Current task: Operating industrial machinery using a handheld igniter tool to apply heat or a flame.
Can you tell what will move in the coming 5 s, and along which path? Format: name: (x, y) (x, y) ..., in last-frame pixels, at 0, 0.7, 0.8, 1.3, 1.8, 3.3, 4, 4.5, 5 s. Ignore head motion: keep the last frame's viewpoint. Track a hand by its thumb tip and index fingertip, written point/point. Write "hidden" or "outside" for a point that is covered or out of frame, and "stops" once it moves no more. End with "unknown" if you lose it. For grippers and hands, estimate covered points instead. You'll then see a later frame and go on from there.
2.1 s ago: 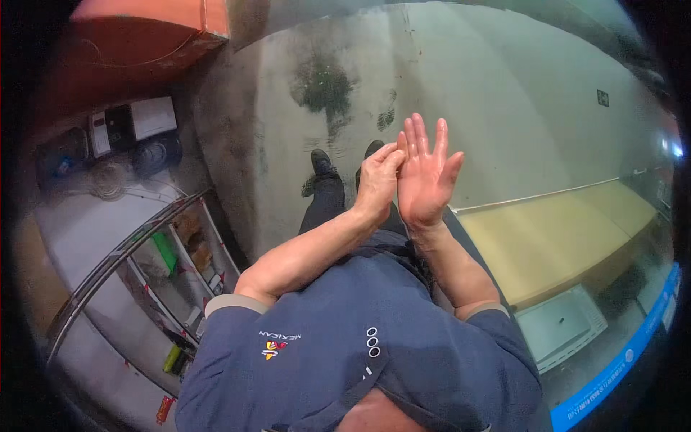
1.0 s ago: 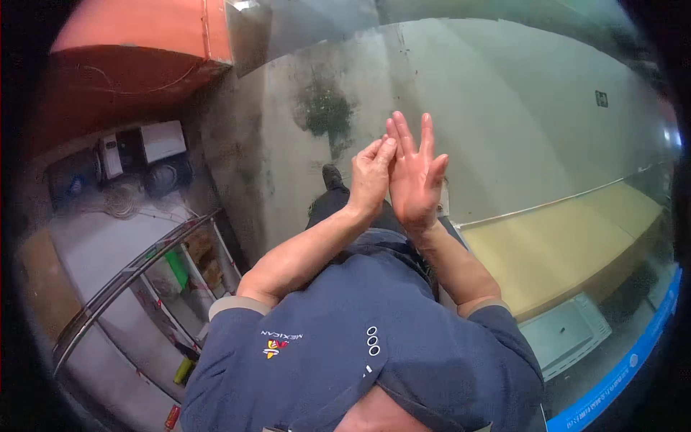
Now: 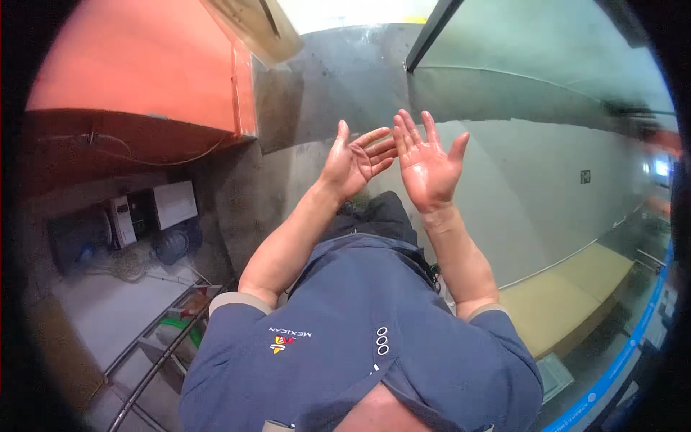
left hand: (340, 120)/(388, 131) outside outside outside outside unknown
right hand: (472, 135)/(423, 111) (374, 1)/(371, 2) outside outside outside unknown

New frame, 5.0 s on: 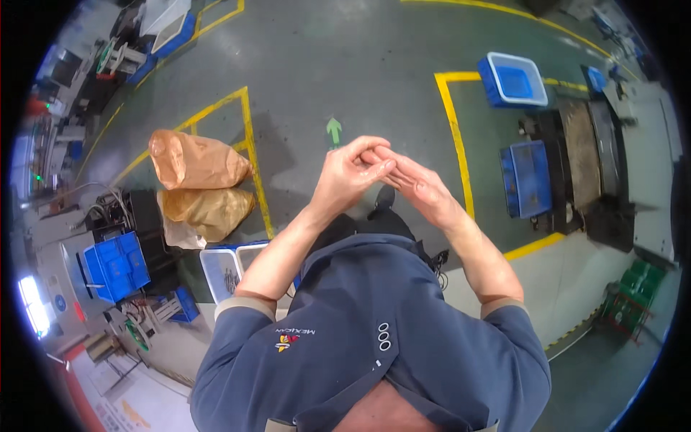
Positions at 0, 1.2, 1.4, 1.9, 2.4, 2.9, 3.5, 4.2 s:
left hand: (388, 170)/(385, 151) outside outside outside outside outside outside unknown
right hand: (422, 184)/(377, 148) outside outside outside outside outside unknown

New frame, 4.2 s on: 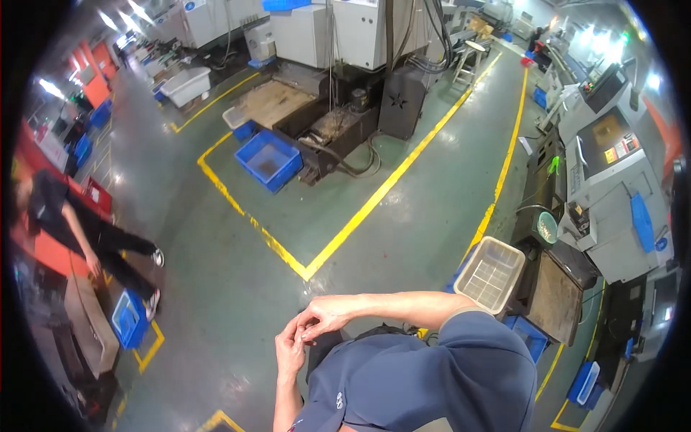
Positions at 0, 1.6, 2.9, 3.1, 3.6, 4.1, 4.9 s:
left hand: (304, 326)/(306, 316) (136, 158)/(140, 156) (123, 113)/(125, 113) (125, 109)/(127, 108) (120, 105)/(122, 104) (117, 100)/(119, 98) (115, 93)/(116, 92)
right hand: (307, 342)/(301, 338) (131, 155)/(133, 156) (119, 111)/(120, 112) (122, 108)/(123, 109) (117, 101)/(119, 102) (115, 98)/(116, 99) (113, 92)/(114, 93)

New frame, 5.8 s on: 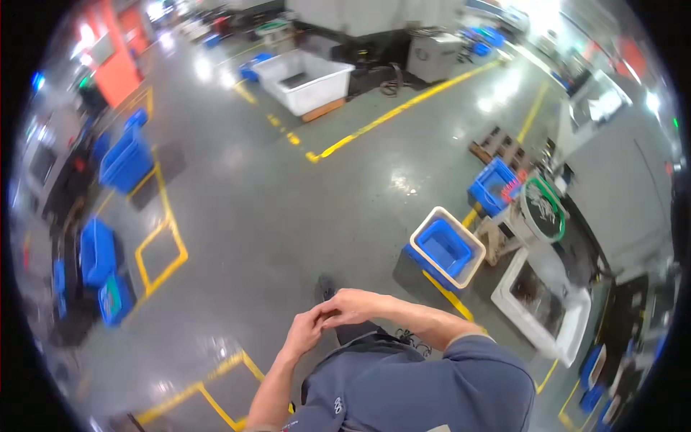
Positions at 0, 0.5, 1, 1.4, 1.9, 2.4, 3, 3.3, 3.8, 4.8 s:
left hand: (328, 316)/(334, 306) (260, 204)/(265, 201) (224, 136)/(232, 134) (240, 108)/(247, 106) (290, 83)/(297, 85) (351, 60)/(357, 64) (426, 57)/(430, 61) (449, 56)/(453, 60) (477, 52)/(479, 57) (474, 56)/(473, 59)
right hand: (329, 324)/(319, 315) (255, 202)/(256, 202) (220, 135)/(221, 133) (236, 102)/(236, 102) (287, 76)/(288, 75) (349, 52)/(352, 53) (426, 50)/(426, 54) (449, 50)/(449, 53) (477, 49)/(477, 51) (476, 51)/(475, 55)

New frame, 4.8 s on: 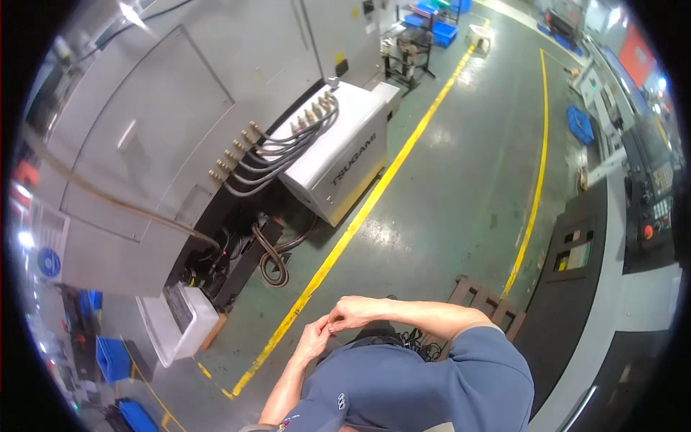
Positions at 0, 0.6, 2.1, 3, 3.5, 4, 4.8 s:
left hand: (334, 324)/(337, 320) (266, 392)/(270, 388) (132, 406)/(133, 402) (97, 351)/(98, 347) (80, 328)/(81, 328) (74, 297)/(75, 296) (67, 262)/(67, 261)
right hand: (331, 328)/(335, 326) (264, 406)/(266, 397) (112, 388)/(121, 399) (86, 343)/(90, 344) (72, 321)/(75, 321) (67, 288)/(71, 290) (59, 252)/(64, 254)

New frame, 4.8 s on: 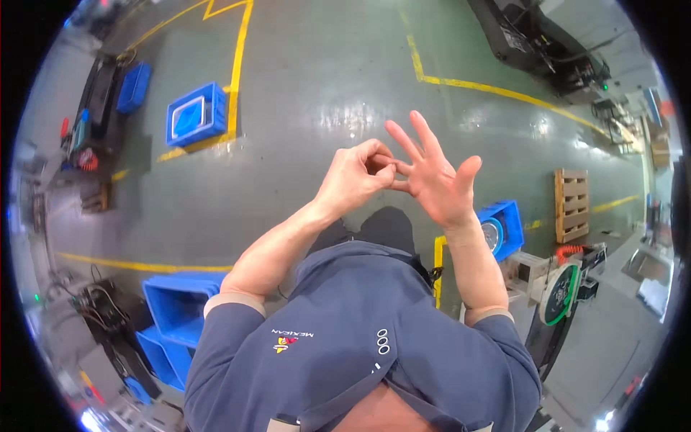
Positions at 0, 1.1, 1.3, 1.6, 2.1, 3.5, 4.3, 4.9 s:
left hand: (390, 168)/(390, 166) outside outside outside outside outside outside outside
right hand: (490, 159)/(413, 114) outside outside unknown

